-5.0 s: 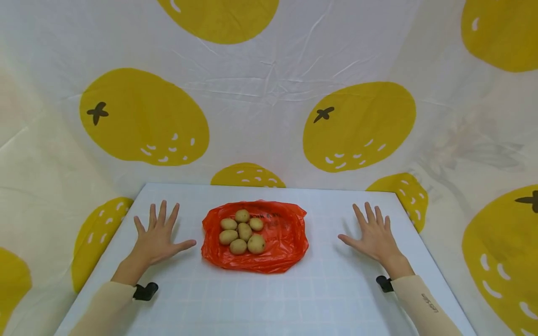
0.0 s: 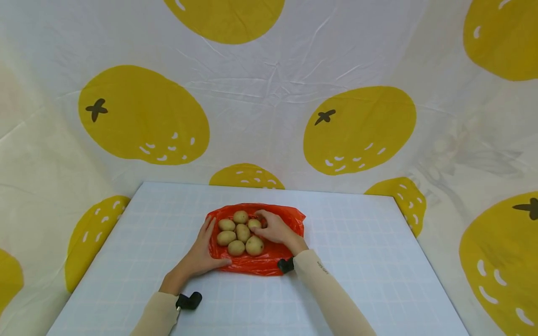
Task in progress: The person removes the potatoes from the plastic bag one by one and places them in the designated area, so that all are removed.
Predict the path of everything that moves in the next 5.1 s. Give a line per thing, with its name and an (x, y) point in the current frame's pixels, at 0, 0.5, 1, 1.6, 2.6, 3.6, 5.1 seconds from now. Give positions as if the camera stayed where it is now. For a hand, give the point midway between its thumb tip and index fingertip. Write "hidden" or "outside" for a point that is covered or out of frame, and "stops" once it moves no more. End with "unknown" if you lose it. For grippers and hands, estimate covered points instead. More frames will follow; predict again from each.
small yellow potato: (254, 225) (254, 225) (254, 225) (255, 223) (269, 215) (307, 209) (316, 225)
right hand: (251, 224) (251, 225) (251, 226) (251, 223) (267, 217) (306, 211) (315, 226)

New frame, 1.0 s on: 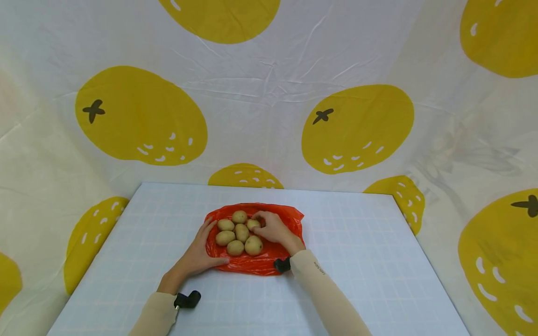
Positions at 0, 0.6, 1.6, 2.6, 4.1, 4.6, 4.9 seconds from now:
small yellow potato: (253, 225) (253, 222) (267, 215) (305, 209) (315, 224) stops
right hand: (250, 226) (250, 223) (266, 217) (305, 211) (314, 225) stops

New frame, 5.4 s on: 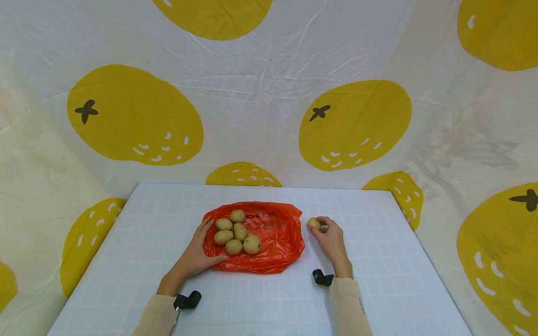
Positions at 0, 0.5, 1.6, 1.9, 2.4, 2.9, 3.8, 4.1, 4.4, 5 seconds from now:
right hand: (312, 224) (313, 224) (313, 217) (312, 211) (296, 203) (269, 210) (251, 220) (249, 225) (248, 232) (246, 242)

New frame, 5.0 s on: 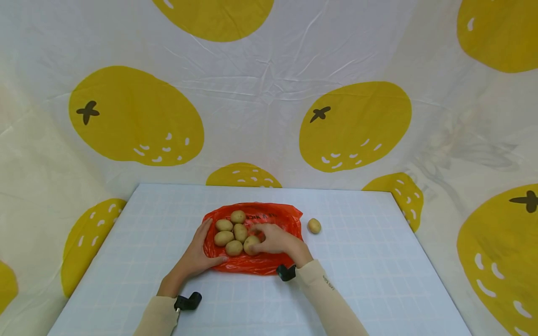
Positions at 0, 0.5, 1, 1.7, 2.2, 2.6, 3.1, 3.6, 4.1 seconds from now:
large round yellow potato: (252, 245) (252, 244) (254, 242) (257, 235) (265, 223) (273, 215) (286, 210) (305, 208) (319, 212)
right hand: (247, 243) (247, 245) (248, 243) (253, 238) (263, 226) (271, 217) (283, 211) (303, 209) (318, 212)

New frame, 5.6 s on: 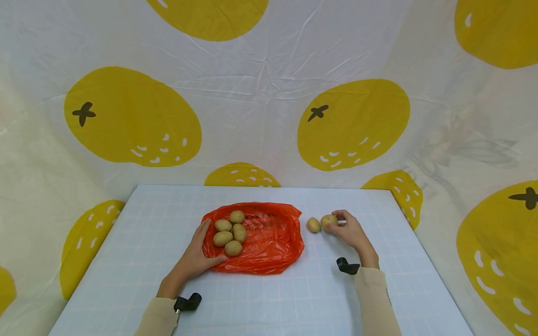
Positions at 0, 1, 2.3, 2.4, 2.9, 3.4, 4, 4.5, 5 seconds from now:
right hand: (330, 221) (329, 221) (328, 222) (328, 222) (329, 220) (329, 210) (306, 201) (287, 202) (262, 211)

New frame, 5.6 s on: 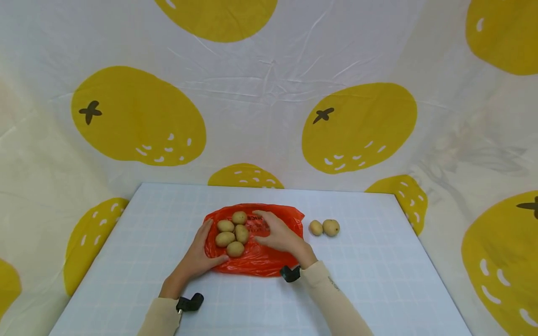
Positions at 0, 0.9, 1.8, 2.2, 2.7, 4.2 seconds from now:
oval yellow potato: (241, 233) (241, 233) (242, 233) (245, 234) (250, 228) (297, 209)
right hand: (251, 227) (241, 237) (239, 237) (242, 238) (249, 231) (298, 212)

